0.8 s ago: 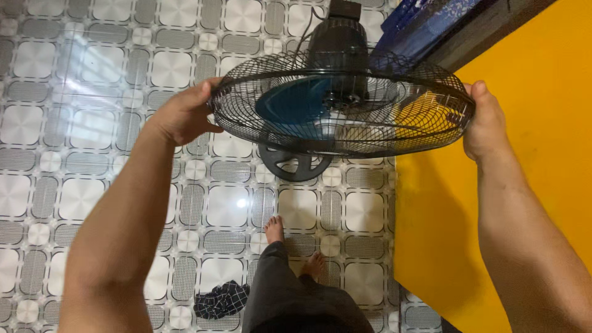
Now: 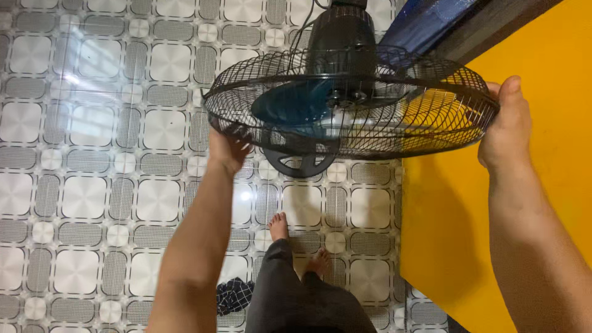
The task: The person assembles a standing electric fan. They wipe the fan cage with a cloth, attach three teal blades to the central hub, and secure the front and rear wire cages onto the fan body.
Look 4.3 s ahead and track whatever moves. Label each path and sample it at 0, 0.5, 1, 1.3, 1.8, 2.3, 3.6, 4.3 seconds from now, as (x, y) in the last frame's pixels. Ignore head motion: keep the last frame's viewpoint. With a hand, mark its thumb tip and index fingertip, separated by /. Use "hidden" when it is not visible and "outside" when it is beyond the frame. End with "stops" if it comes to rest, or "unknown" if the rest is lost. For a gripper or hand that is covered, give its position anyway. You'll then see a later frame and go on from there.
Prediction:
black wire front fan cage: (350, 117) (352, 127) (336, 120) (331, 130) (330, 117) (342, 111) (349, 99) (338, 91)
left hand: (215, 113)/(234, 115) (223, 121)/(233, 122) (219, 124)/(229, 124) (203, 122)/(227, 117) (206, 120)/(234, 103) (206, 118)/(220, 109) (268, 35)/(250, 15) (221, 101)/(245, 88)
right hand: (519, 85)/(473, 90) (522, 106)/(469, 103) (506, 115)/(474, 104) (440, 129)/(411, 126) (440, 127)/(413, 117) (453, 124)/(424, 117) (398, 39)/(415, 14) (406, 35)/(407, 22)

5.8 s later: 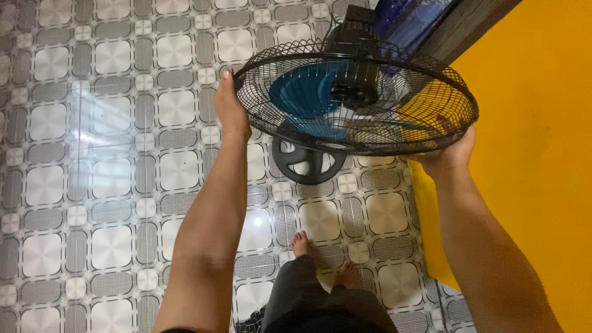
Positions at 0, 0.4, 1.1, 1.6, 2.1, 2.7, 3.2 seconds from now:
black wire front fan cage: (353, 105) (347, 104) (341, 103) (346, 111) stops
left hand: (224, 72)/(240, 75) (220, 72)/(234, 66) (239, 87)/(217, 65) (280, 220)/(233, 192) (295, 292)/(252, 263) (250, 328)/(215, 293) outside/(203, 313)
right hand: (463, 114)/(429, 103) (465, 117)/(430, 104) (466, 114)/(442, 99) (423, 177)/(434, 161) (391, 254)/(419, 221) (325, 313)/(354, 285) outside/(360, 332)

